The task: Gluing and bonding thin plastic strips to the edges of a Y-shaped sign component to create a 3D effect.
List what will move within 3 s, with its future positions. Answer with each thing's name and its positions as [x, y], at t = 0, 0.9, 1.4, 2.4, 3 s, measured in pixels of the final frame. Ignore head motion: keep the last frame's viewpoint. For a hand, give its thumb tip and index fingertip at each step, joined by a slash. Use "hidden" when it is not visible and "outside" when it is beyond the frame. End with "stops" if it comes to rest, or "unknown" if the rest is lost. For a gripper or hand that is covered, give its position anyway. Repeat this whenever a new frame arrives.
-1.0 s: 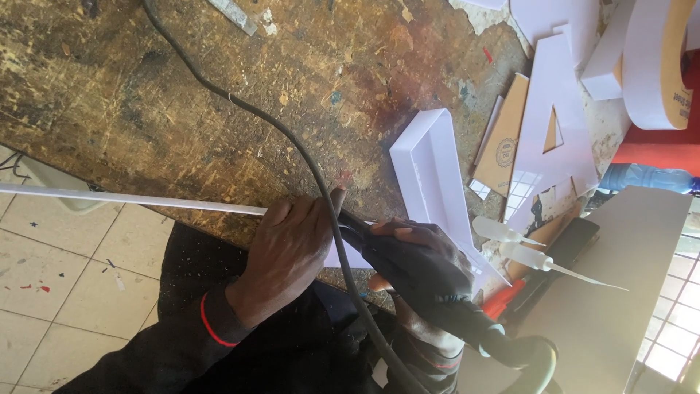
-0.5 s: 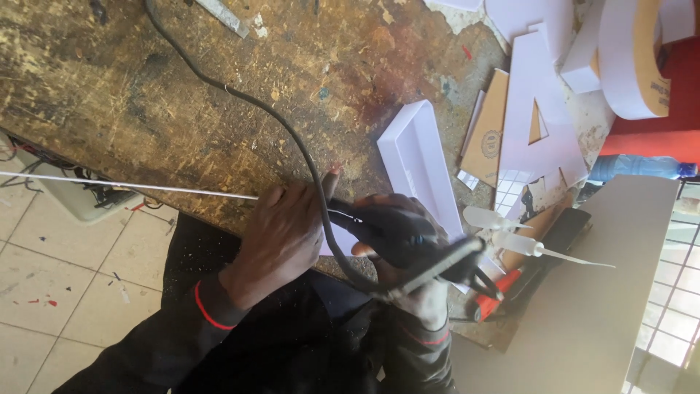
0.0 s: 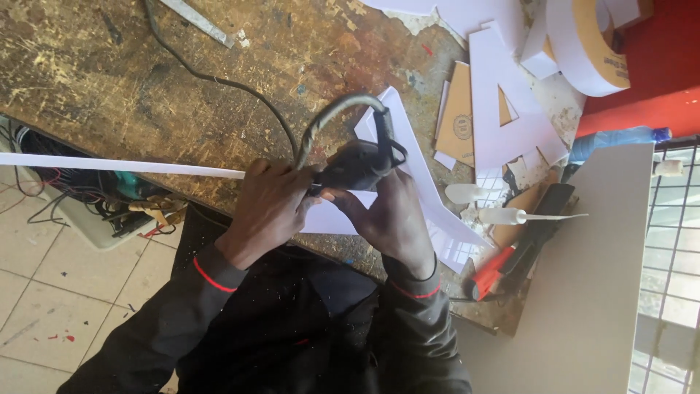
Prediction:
long thin white plastic strip: [153, 167] [149, 170] [155, 173] [158, 175] [167, 178]
left hand: [316, 198]/[316, 180] [306, 193]/[311, 175] [297, 189]/[302, 187] [300, 193]/[296, 180] [307, 202]/[301, 186]
right hand: [321, 191]/[342, 155] [321, 201]/[345, 168] [326, 204]/[354, 175] [328, 204]/[352, 172] [323, 196]/[351, 144]

